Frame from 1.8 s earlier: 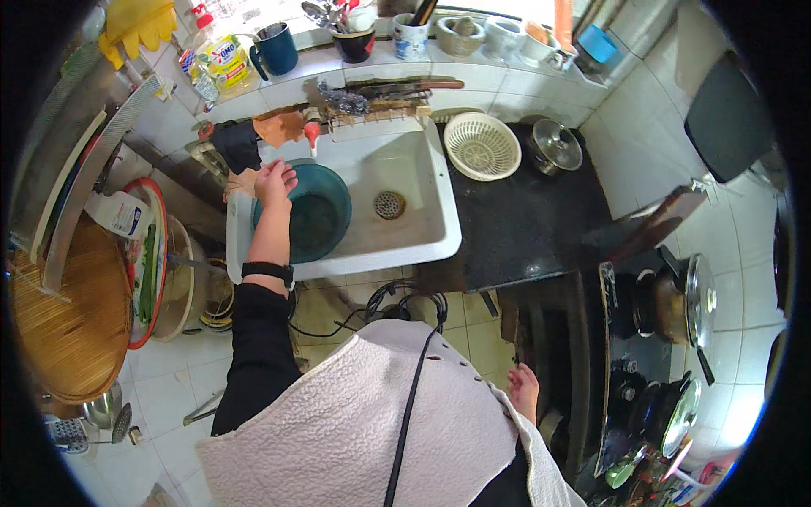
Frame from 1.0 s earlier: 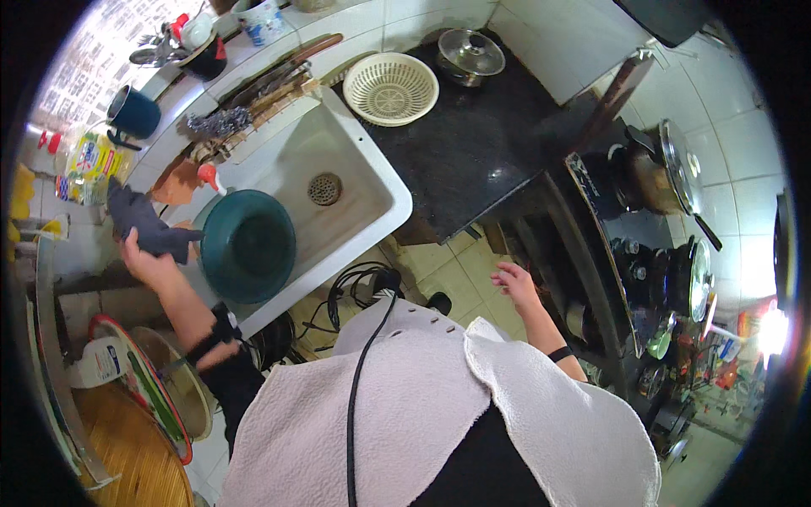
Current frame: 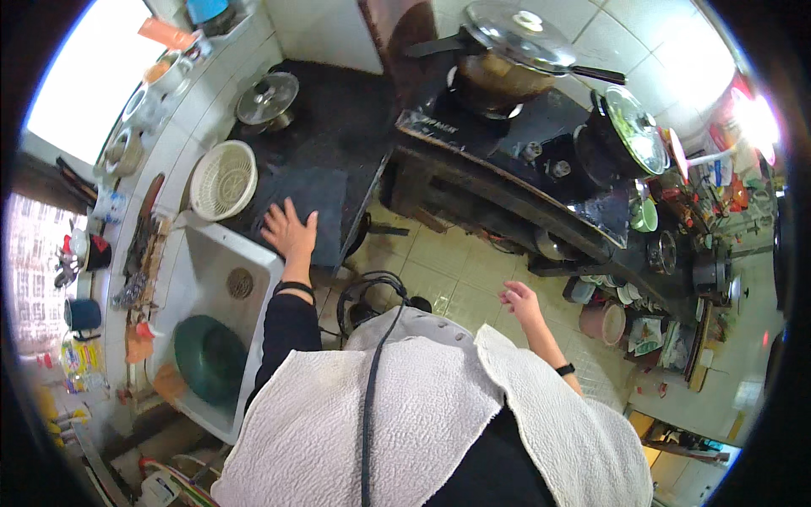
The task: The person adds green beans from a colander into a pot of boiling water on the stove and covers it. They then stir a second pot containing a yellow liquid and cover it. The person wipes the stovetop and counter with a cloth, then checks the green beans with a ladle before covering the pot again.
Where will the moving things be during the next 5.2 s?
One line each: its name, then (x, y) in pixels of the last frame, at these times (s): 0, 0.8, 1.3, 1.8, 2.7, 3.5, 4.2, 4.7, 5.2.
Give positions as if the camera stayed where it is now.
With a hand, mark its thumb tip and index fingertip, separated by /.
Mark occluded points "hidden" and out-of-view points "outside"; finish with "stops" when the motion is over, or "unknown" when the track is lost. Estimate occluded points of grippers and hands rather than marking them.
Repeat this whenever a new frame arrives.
dark grey cloth: (308, 213) (325, 101) (326, 187) (425, 118) (568, 203) (616, 224) (528, 150) (539, 122) (546, 140)
left hand: (313, 215)/(286, 200) (369, 110)/(358, 96) (332, 193)/(325, 182) (417, 115)/(412, 106) (586, 217)/(585, 212) (618, 237)/(632, 225) (558, 131)/(558, 125) (549, 136)/(561, 132) (542, 140)/(551, 139)
right hand: (509, 293)/(504, 285) (511, 358)/(513, 353) (498, 338)/(499, 331) (531, 341)/(531, 332) (539, 370)/(540, 364) (563, 350)/(562, 345) (571, 334)/(570, 328) (570, 342)/(569, 337) (599, 253)/(598, 244)

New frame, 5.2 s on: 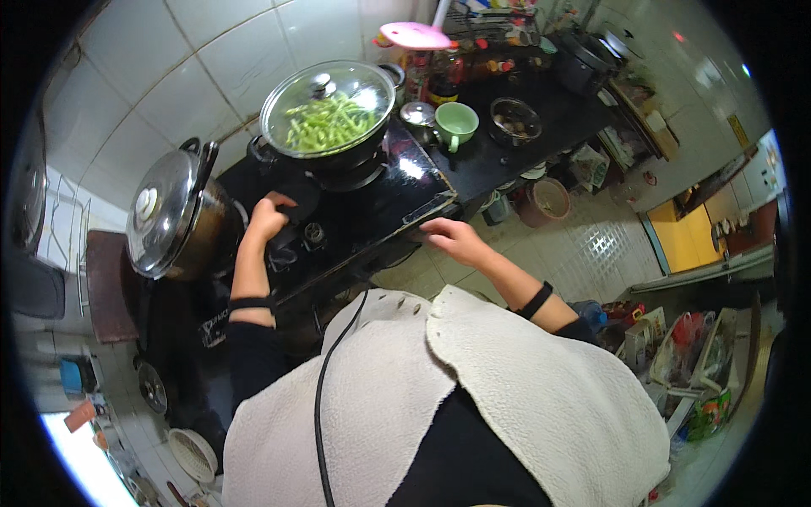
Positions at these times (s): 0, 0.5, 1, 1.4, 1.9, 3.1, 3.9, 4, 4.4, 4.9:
dark grey cloth: (294, 205) (390, 207) (408, 169) (370, 236) (322, 291) (212, 408) (179, 328) (183, 323) (219, 401) (177, 370)
small steel pot with lid: (153, 388) (153, 388) (153, 388) (153, 388) (153, 388) (153, 388) (153, 388) (153, 388) (153, 388) (137, 365)
left hand: (284, 220)/(291, 206) (400, 252)/(402, 199) (368, 295)/(366, 268) (369, 287)/(348, 263) (318, 312)/(299, 300) (225, 406)/(206, 403) (179, 320)/(169, 314) (190, 320)/(180, 311) (208, 402)/(199, 399) (181, 367)/(167, 366)
right hand: (431, 239)/(423, 230) (394, 207)/(388, 194) (409, 194)/(408, 166) (379, 257)/(362, 233) (322, 301)/(304, 281) (364, 309)/(355, 298) (367, 339)/(357, 330) (370, 339)/(361, 330) (340, 340)/(331, 331) (363, 341)/(356, 332)

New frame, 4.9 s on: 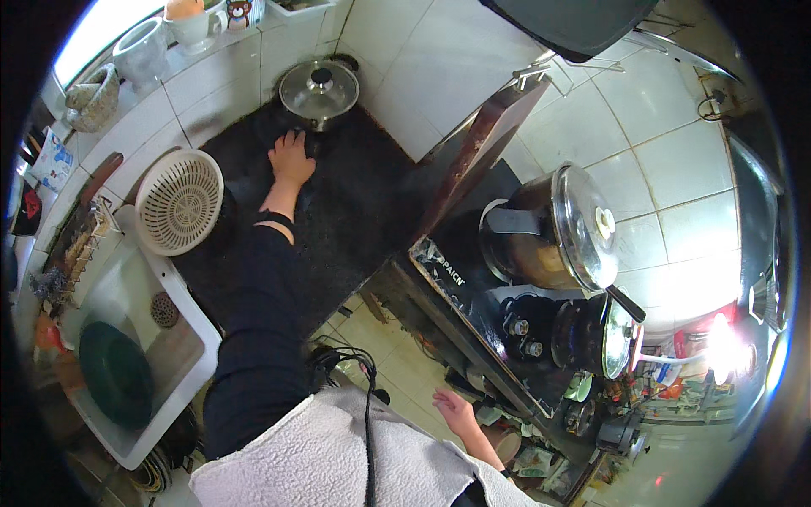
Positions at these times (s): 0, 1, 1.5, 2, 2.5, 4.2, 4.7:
dark grey cloth: (289, 142) (224, 241) (224, 241) (211, 256) (217, 175) (292, 303) (271, 314)
white plastic colander: (179, 202) (180, 194) (293, 179) (304, 179) stops
left hand: (305, 158)/(301, 133) (182, 219)/(193, 237) (277, 210)/(270, 212) (209, 247)/(206, 234) (239, 167)/(231, 149) (267, 333)/(262, 313) (278, 343)/(279, 327)
right hand: (437, 403)/(437, 391) (431, 375)/(429, 361) (431, 382)/(430, 367) (433, 385)/(432, 372) (439, 416)/(438, 404) (328, 286)/(333, 249) (329, 315)/(302, 311)

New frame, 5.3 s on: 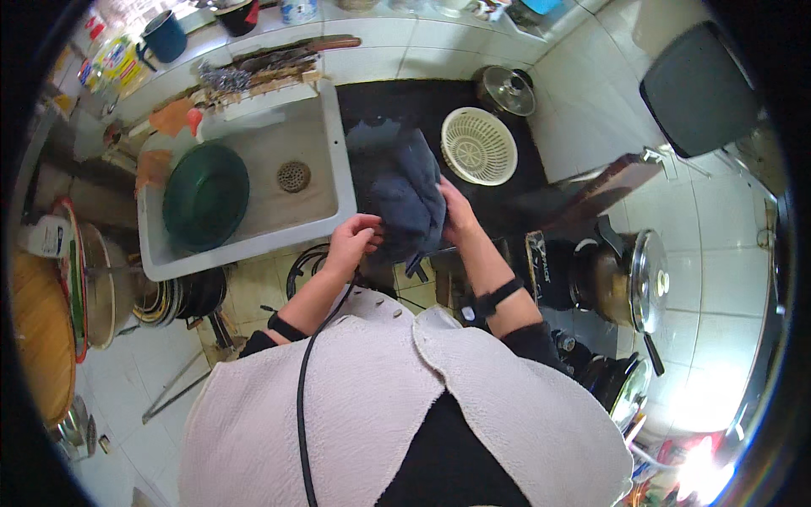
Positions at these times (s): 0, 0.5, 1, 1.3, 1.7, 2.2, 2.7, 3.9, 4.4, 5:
white plastic colander: (479, 146) (478, 145) (460, 161) (429, 188) (271, 253) (160, 345) (144, 299) hidden (140, 296) (140, 296)
left hand: (371, 230)/(379, 220) (367, 252)/(372, 244) (363, 267)/(363, 251) (362, 266)/(347, 232) (247, 293)/(236, 271) (172, 362)/(175, 364) (155, 305)/(157, 303) (319, 300)/(318, 299) (331, 301)/(334, 296) (257, 363)/(253, 352)
right hand: (432, 186)/(421, 174) (484, 171)/(479, 169) (473, 192)/(470, 187) (458, 220)/(453, 211) (347, 266)/(339, 248) (324, 283)/(318, 261) (384, 308)/(385, 290) (458, 394)/(460, 382) (467, 392)/(469, 382) (435, 346)/(432, 334)

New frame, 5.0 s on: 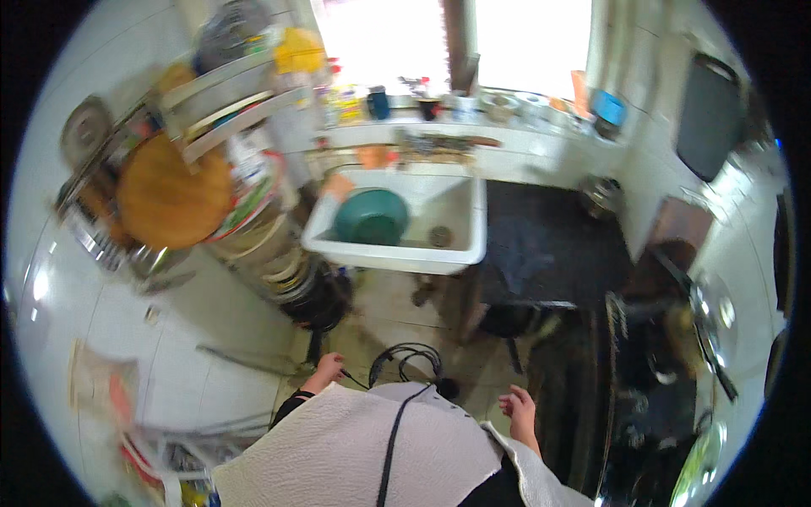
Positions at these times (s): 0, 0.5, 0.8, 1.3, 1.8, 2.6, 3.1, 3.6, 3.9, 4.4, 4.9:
metal spatula with wooden handle: (148, 259) (148, 259) (148, 259) (151, 253) (155, 257) (144, 247) (119, 210) (126, 197) (416, 226) outside outside
left hand: (343, 365)/(343, 357) (300, 365)/(302, 357) (250, 311)/(250, 303) (168, 255)/(165, 259) (162, 270)/(164, 275) (166, 271)/(169, 265) (157, 237)/(159, 229) (172, 230)/(161, 227) (343, 265)/(349, 251) (607, 447)/(617, 447) unknown
right hand: (512, 397)/(513, 388) (491, 384)/(491, 375) (473, 365)/(473, 356) (453, 352)/(455, 343) (446, 355)/(448, 345) (442, 358)/(444, 349) (450, 370)/(452, 361) (445, 380)/(446, 373) (506, 417)/(519, 401) outside outside

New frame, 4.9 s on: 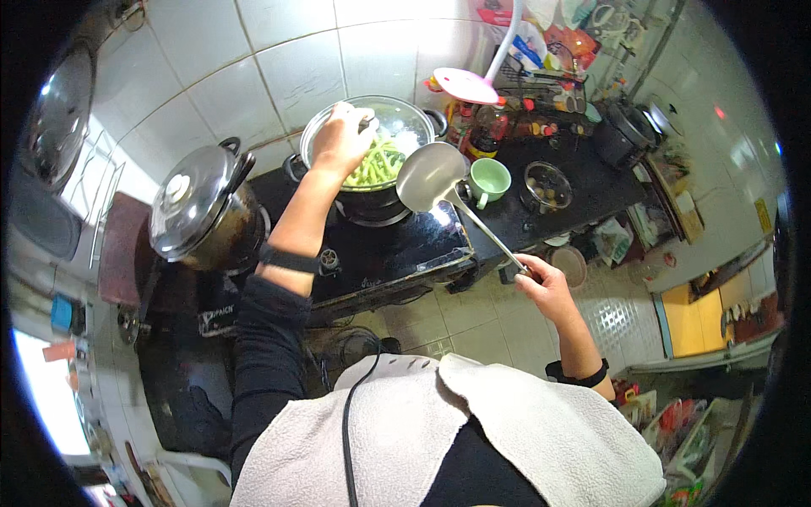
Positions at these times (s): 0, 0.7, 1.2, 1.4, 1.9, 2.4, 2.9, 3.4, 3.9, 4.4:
metal spatula with wooden handle: (471, 218) (514, 190) (464, 148) (427, 158) (383, 156) (392, 148) (405, 152) (431, 140) (430, 128) (425, 124)
large glass pot lid: (367, 139) (364, 138) (318, 146) (240, 200) (188, 288) (198, 278) (205, 277) (208, 274) (213, 265) (214, 268)
left hand: (372, 128)/(367, 115) (358, 116)/(346, 110) (293, 155)/(283, 136) (214, 208)/(217, 170) (171, 282)/(160, 255) (173, 284)/(172, 249) (184, 278)/(182, 251) (187, 279)/(184, 243) (198, 266)/(188, 231) (195, 263)/(188, 236)
right hand: (518, 279)/(515, 260) (530, 256)/(527, 231) (524, 205)/(516, 179) (502, 192)/(482, 171) (455, 171)/(425, 155) (474, 156)/(443, 146) (476, 162)/(449, 151) (510, 148)/(476, 137) (508, 140)/(474, 128) (500, 144)/(468, 132)

